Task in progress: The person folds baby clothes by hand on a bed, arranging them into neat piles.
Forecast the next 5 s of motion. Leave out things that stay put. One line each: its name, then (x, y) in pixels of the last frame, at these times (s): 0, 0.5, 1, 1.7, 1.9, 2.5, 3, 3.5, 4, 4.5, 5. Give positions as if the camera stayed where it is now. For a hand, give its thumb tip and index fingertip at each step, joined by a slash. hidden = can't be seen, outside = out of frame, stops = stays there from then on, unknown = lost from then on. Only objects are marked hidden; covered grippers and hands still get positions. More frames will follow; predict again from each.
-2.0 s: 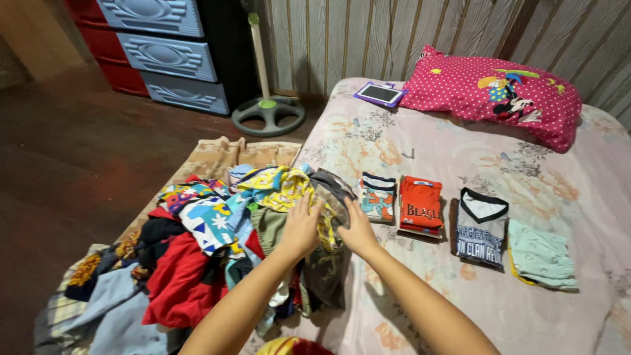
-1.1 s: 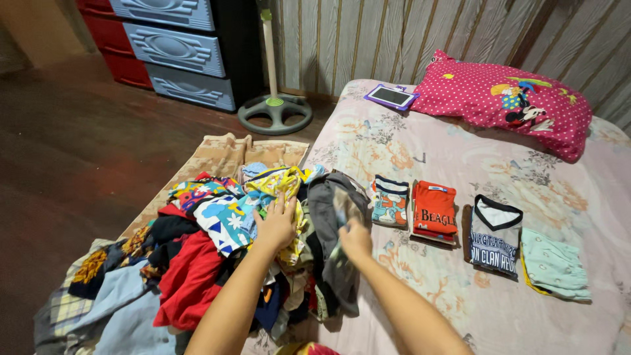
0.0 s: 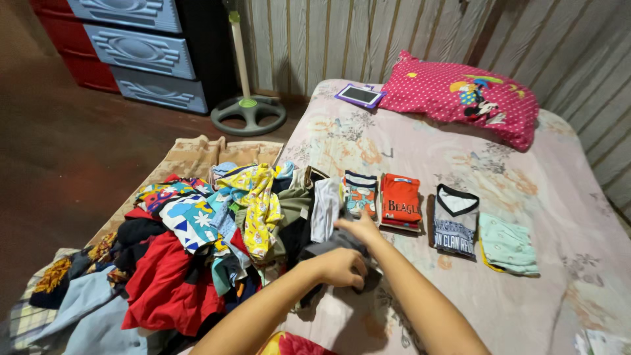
gray long-sleeve dinosaur shirt: (335, 254) (341, 256) (314, 221) (325, 251) (371, 232) (479, 295) (464, 301) (397, 294) (403, 282) (417, 289) (423, 289)
bunch of clothes with white yellow-collared top and black shirt: (317, 209) (328, 193) (292, 176) (265, 218) (263, 216) (256, 214) stops
left hand: (358, 287)/(362, 278) (329, 212)/(318, 178) (278, 166)/(269, 156) (267, 238)/(258, 210) (307, 235)/(295, 195) (461, 243)/(457, 241) (427, 266)/(425, 263) (335, 304)/(330, 276) (351, 268)/(351, 257) (356, 277)/(376, 265) (378, 284)/(375, 284)
right hand: (337, 221)/(359, 210) (336, 232)/(360, 220) (331, 195)/(326, 187) (341, 215)/(341, 204) (391, 213)/(385, 201) (556, 300)/(550, 270) (534, 228)/(543, 218) outside/(412, 343) (478, 319)/(476, 307) (498, 326)/(496, 315) (510, 316)/(508, 322)

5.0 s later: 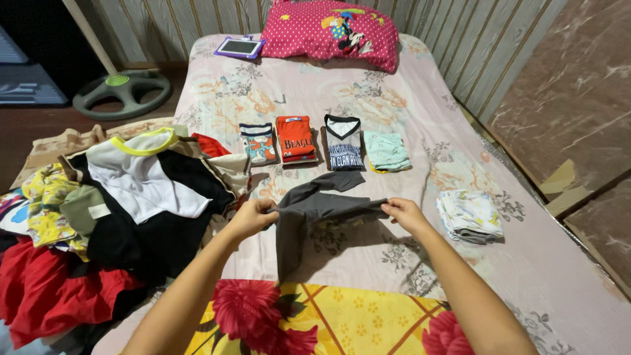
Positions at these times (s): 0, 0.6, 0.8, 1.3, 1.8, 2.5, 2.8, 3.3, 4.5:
gray long-sleeve dinosaur shirt: (317, 208) (330, 221) (329, 222) (343, 199) (346, 190) (332, 181) (329, 222) stops
left hand: (276, 215)/(274, 216) (287, 205)/(286, 215) (283, 217)/(283, 223) (269, 175)/(274, 179) (269, 150)/(265, 146) (266, 185)/(270, 172) (277, 256)/(268, 241) (281, 253)/(275, 238) (316, 259)/(309, 238)
right hand: (384, 205)/(385, 211) (367, 198)/(364, 203) (367, 217)/(366, 221) (408, 180)/(405, 180) (422, 149)/(426, 138) (402, 188)/(399, 175) (383, 252)/(389, 239) (388, 248)/(396, 240) (372, 245)/(382, 229)

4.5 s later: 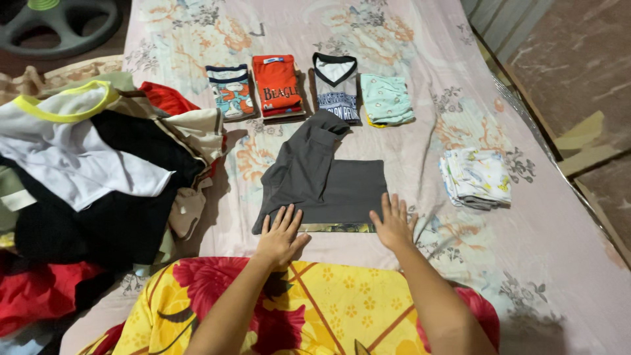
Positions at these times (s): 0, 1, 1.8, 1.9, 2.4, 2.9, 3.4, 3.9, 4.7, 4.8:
gray long-sleeve dinosaur shirt: (323, 187) (318, 186) (325, 193) (323, 192) (321, 191) (321, 191) (321, 193) (323, 187) (326, 203) (323, 205)
left hand: (307, 235)/(299, 209) (269, 219)/(262, 200) (268, 221)/(269, 215) (264, 224)/(270, 219) (317, 244)/(309, 214) (320, 236)/(307, 206) (294, 190)/(286, 169) (288, 156)/(266, 144) (280, 193)/(278, 191) (278, 209)/(272, 204)
right hand: (370, 214)/(383, 194) (342, 130)/(346, 123) (398, 220)/(393, 218) (398, 223)/(391, 222) (315, 224)/(317, 202) (371, 204)/(387, 186) (338, 193)/(340, 174) (358, 165)/(359, 141) (387, 206)/(389, 201) (387, 218)/(388, 213)

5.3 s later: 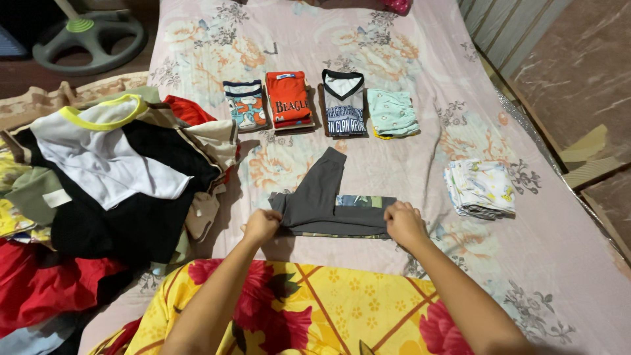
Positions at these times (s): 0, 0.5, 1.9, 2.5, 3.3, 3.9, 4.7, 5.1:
gray long-sleeve dinosaur shirt: (327, 211) (323, 210) (324, 204) (331, 219) (335, 213) (339, 217) (342, 215) (315, 209)
left hand: (276, 226)/(281, 220) (272, 200)/(263, 191) (287, 224)/(280, 199) (287, 235)/(291, 228) (290, 202)/(289, 203) (338, 219)/(334, 202) (337, 240)/(343, 219) (296, 180)/(305, 192)
right hand: (393, 222)/(387, 222) (361, 214)/(370, 193) (333, 152)/(332, 149) (373, 221)/(362, 211) (382, 202)/(396, 195) (342, 216)/(346, 196) (383, 213)/(389, 210) (325, 199)/(328, 194)

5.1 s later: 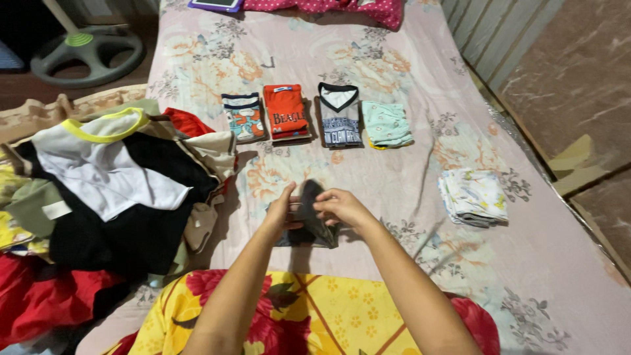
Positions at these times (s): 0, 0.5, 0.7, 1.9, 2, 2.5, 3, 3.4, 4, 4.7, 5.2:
gray long-sleeve dinosaur shirt: (311, 217) (294, 221) (301, 222) (288, 208) (289, 215) (303, 217) (291, 207) (299, 202) (299, 202) hidden hidden
folded teal-and-orange shirt with navy collar: (244, 117) (244, 117) (244, 117) (244, 117) (244, 117) (244, 117) (244, 117) (244, 117) (240, 102) (292, 198) (288, 188)
left hand: (291, 189)/(300, 201) (273, 219)/(265, 214) (275, 220)/(276, 204) (269, 205)/(276, 210) (273, 202)/(282, 203) (281, 205)/(287, 194) (271, 210)/(259, 190) (258, 170)/(253, 157) (245, 143)/(253, 146) (284, 207)/(282, 190) (276, 200)/(274, 177)
right hand: (321, 207)/(323, 202) (315, 221)/(316, 199) (301, 227)/(305, 202) (309, 215)/(309, 203) (310, 238)/(296, 225) (322, 205)/(313, 204) (297, 197)/(296, 182) (259, 143)/(253, 126) (253, 115)/(239, 106) (305, 198)/(304, 190) (301, 188)/(309, 166)

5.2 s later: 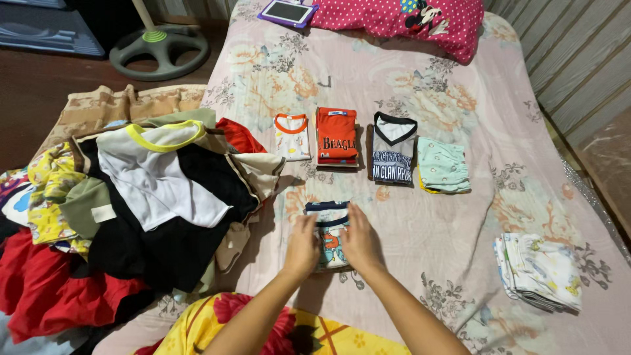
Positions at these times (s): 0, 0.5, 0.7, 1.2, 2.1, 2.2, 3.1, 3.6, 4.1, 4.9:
folded teal-and-orange shirt with navy collar: (330, 235) (317, 216) (317, 216) (317, 216) (317, 216) (317, 216) (317, 216) (305, 223) (294, 211) hidden
folded white shirt with orange collar: (292, 137) (292, 137) (292, 137) (292, 139) (335, 229) (333, 230) (326, 229) (331, 233) (323, 226) (299, 133)
left hand: (314, 240)/(316, 215) (306, 188)/(305, 165) (303, 160)/(302, 139) (294, 148)/(291, 148) (334, 260)/(312, 212) (329, 263)/(311, 220) (316, 252)/(300, 238) (323, 242)/(318, 248) (315, 230)/(303, 211) (290, 144)/(280, 130)
right hand: (341, 231)/(354, 208) (319, 211)/(325, 186) (315, 176)/(321, 150) (321, 170)/(326, 146) (338, 227)/(327, 211) (338, 229)/(329, 212) (309, 238)/(316, 210) (338, 231)/(343, 231) (332, 226)/(331, 221) (306, 140)/(316, 129)

